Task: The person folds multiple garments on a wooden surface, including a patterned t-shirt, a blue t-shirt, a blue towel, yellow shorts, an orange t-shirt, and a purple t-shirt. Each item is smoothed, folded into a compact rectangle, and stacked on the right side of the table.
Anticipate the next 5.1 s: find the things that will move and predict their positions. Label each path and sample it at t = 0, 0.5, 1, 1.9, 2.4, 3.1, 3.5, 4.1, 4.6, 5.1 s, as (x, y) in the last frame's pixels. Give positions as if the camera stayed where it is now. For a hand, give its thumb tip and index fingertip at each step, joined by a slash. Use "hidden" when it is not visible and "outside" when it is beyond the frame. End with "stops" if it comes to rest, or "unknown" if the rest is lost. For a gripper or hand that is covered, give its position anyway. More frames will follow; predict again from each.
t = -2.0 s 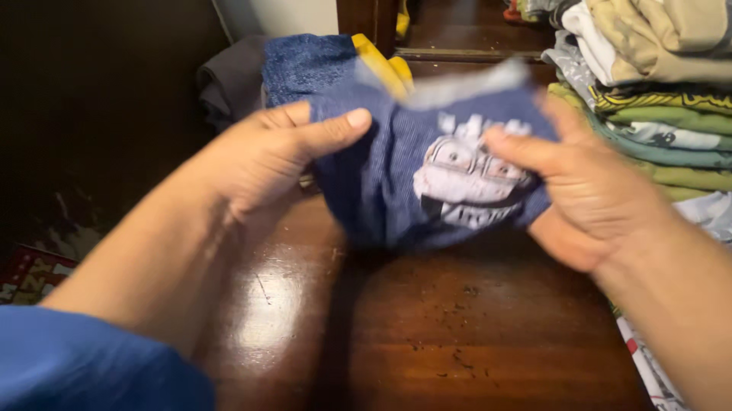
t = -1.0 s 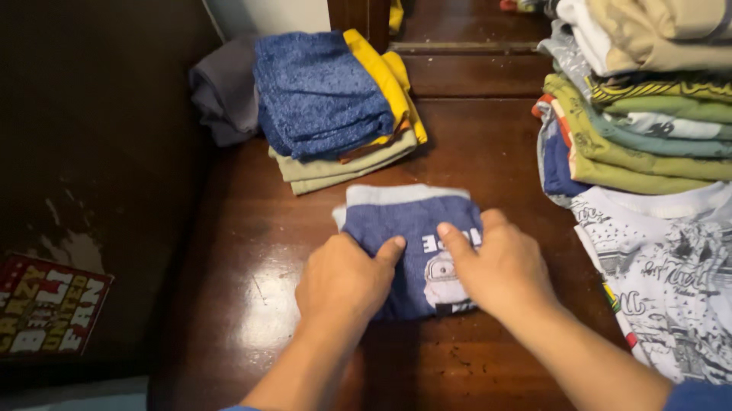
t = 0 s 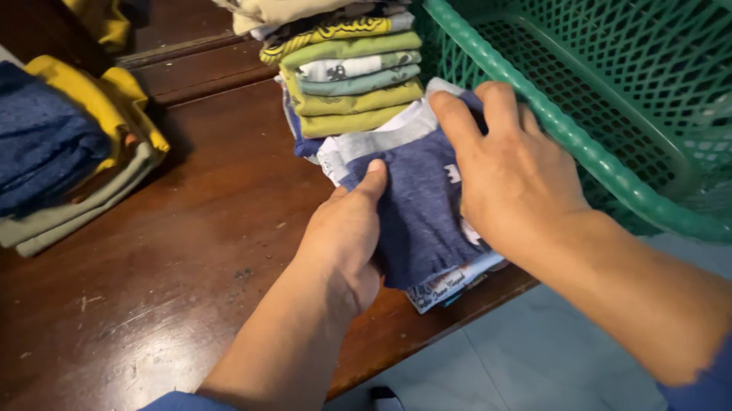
navy cartoon-print shorts with grey hems: (421, 194) (402, 179) (424, 191) (408, 152) stops
heathered blue shorts with red and white lettering: (40, 143) (40, 143) (40, 143) (40, 143) (30, 133) (31, 100) (148, 230) (160, 294) (159, 292) (161, 328)
left hand: (377, 154)/(399, 167) (371, 135)/(378, 136) (421, 172)/(400, 129) (7, 178)/outside outside outside outside (10, 329)/(8, 314) outside outside/(26, 407)
right hand: (470, 172)/(438, 91) (419, 137)/(420, 100) (423, 185)/(418, 131) (88, 186)/(85, 154) (57, 142)/(97, 107) outside (241, 190)/(239, 176) (172, 236)/(109, 162) (240, 213)/(241, 199) (197, 305)/(107, 276)

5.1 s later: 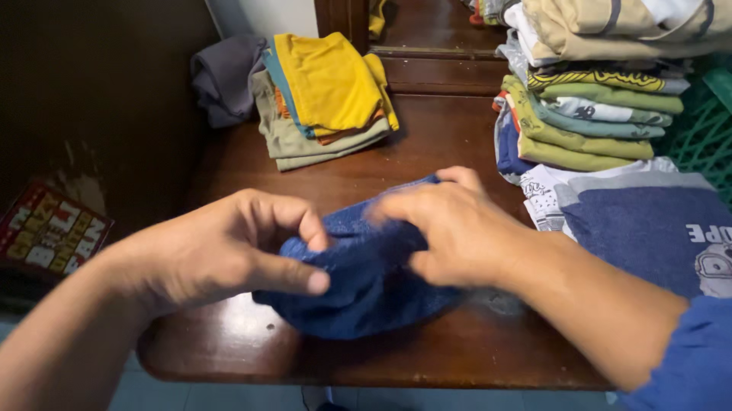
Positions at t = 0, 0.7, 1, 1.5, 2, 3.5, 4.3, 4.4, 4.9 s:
heathered blue shorts with red and white lettering: (366, 268) (399, 297) (386, 270) (392, 226) (381, 229) (379, 190) (395, 191) (400, 186) (405, 220)
left hand: (319, 289)/(317, 275) (335, 309)/(300, 235) (340, 260)/(312, 198) (353, 303)/(333, 168) (341, 359)/(383, 216) (291, 169)/(282, 165) (357, 169)/(354, 158) (368, 177)/(370, 174) (396, 201)/(380, 239)
right hand: (411, 264)/(368, 213) (414, 266)/(403, 226) (414, 226)/(417, 199) (390, 213)/(407, 145) (409, 312)/(445, 276) (449, 120)/(451, 109) (417, 231)/(385, 192) (401, 282)/(365, 231) (419, 272)/(395, 261)

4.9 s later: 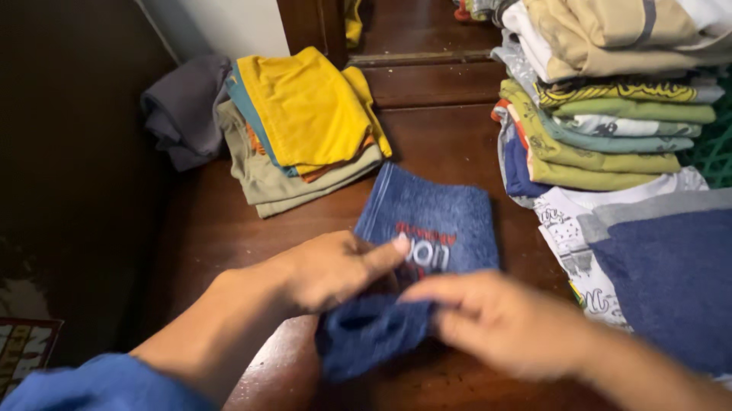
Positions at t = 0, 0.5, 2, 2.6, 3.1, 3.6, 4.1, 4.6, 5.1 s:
heathered blue shorts with red and white lettering: (412, 268) (439, 240) (535, 226) (677, 289) (674, 309) (666, 314) (627, 238) stops
yellow shorts with teal trim: (301, 108) (301, 108) (301, 108) (301, 108) (301, 108) (301, 108) (301, 108) (301, 108) (280, 93)
left hand: (399, 245)/(385, 283) (391, 217)/(388, 226) (518, 215)/(511, 209) (683, 246)/(673, 250) (689, 262)/(714, 202) (706, 297)/(673, 221) (608, 224)/(587, 162) (227, 123)/(255, 140) (245, 116)/(268, 131)
right hand: (434, 326)/(404, 311) (464, 219)/(449, 210) (601, 198)/(653, 146) outside outside (711, 288)/(720, 225) (676, 223)/(685, 174) (284, 164)/(289, 125) (277, 143)/(273, 118)

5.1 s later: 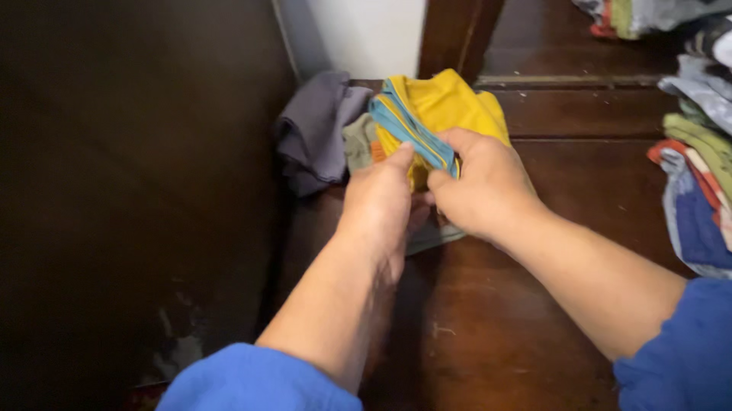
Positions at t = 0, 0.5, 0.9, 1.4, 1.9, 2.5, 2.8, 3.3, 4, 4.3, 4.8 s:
yellow shorts with teal trim: (435, 120) (486, 195) (537, 284) (501, 328) (495, 304) (489, 295) (497, 312) outside outside (533, 399) (534, 405)
left hand: (405, 145)/(416, 159) (486, 150)/(512, 153) (545, 281)/(553, 261) (403, 346)/(359, 301) (423, 309)/(414, 258) (433, 295)/(422, 274) (416, 377)/(402, 360) outside outside/(482, 388) (474, 400)/(401, 343) (450, 368)/(428, 368)
right hand: (435, 176)/(427, 147) (530, 177)/(494, 173) (574, 298)/(556, 270) (634, 322)/(667, 271) (567, 274)/(525, 232) (573, 265)/(577, 252) (661, 364)/(619, 324) outside outside/(608, 405) outside/(673, 390) (601, 338)/(674, 288)

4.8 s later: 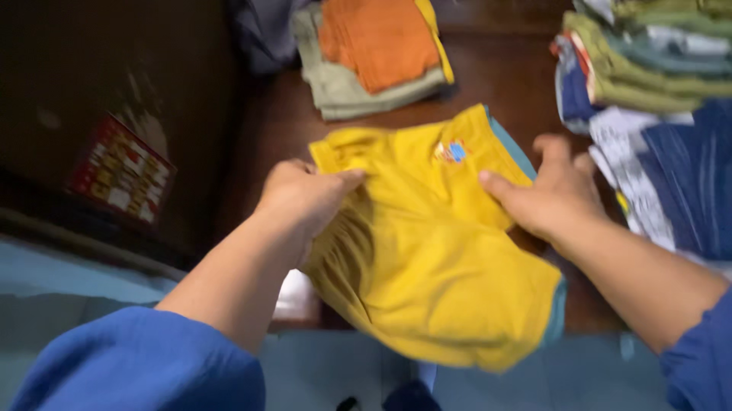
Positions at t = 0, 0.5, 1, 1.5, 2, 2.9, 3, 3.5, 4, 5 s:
yellow shorts with teal trim: (429, 234) (412, 169) outside (409, 179) (375, 162) (396, 181) (393, 189) (385, 189) (420, 161) (436, 151)
left hand: (353, 170)/(341, 186) (339, 37)/(356, 57) outside (332, 179)/(334, 194) (291, 138)/(282, 159) (374, 203)/(327, 179) (375, 172)/(326, 161) (386, 144)/(390, 156) (400, 70)/(437, 100) (370, 107)/(373, 123)
right hand: (485, 181)/(547, 147) (498, 103)/(475, 93) outside (506, 169)/(478, 168) (456, 112)/(453, 114) (504, 119)/(517, 90) (491, 119)/(500, 101) (457, 146)/(479, 165) (494, 74)/(450, 94) (478, 118)/(447, 137)

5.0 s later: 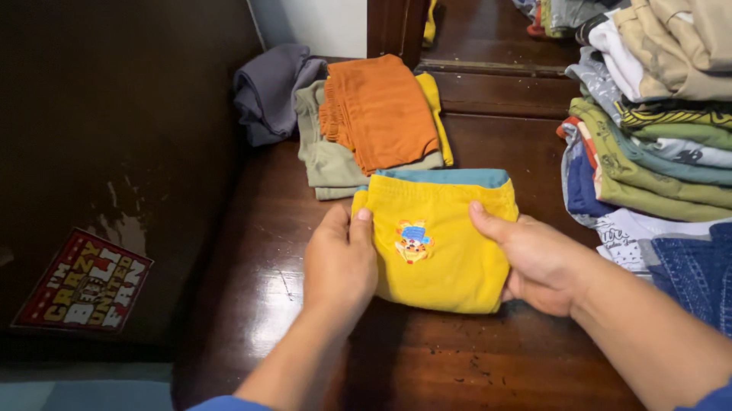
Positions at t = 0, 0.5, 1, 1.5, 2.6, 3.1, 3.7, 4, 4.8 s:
yellow shorts with teal trim: (435, 242) (437, 244) (432, 243) (423, 257) outside outside outside outside hidden
plain yellow garment: (435, 112) (435, 112) (435, 112) (435, 112) (435, 112) (435, 112) (435, 112) (435, 112) (410, 119)
left hand: (364, 207)/(369, 217) (376, 226)/(367, 246) (396, 242)/(392, 193) (406, 237)/(396, 199) outside outside/(702, 259) outside outside/(725, 222) (389, 174)/(373, 116)
right hand: (475, 210)/(446, 223) (491, 196)/(482, 214) (460, 203)/(475, 173) (436, 229)/(439, 187) outside outside outside outside (412, 146)/(408, 152)

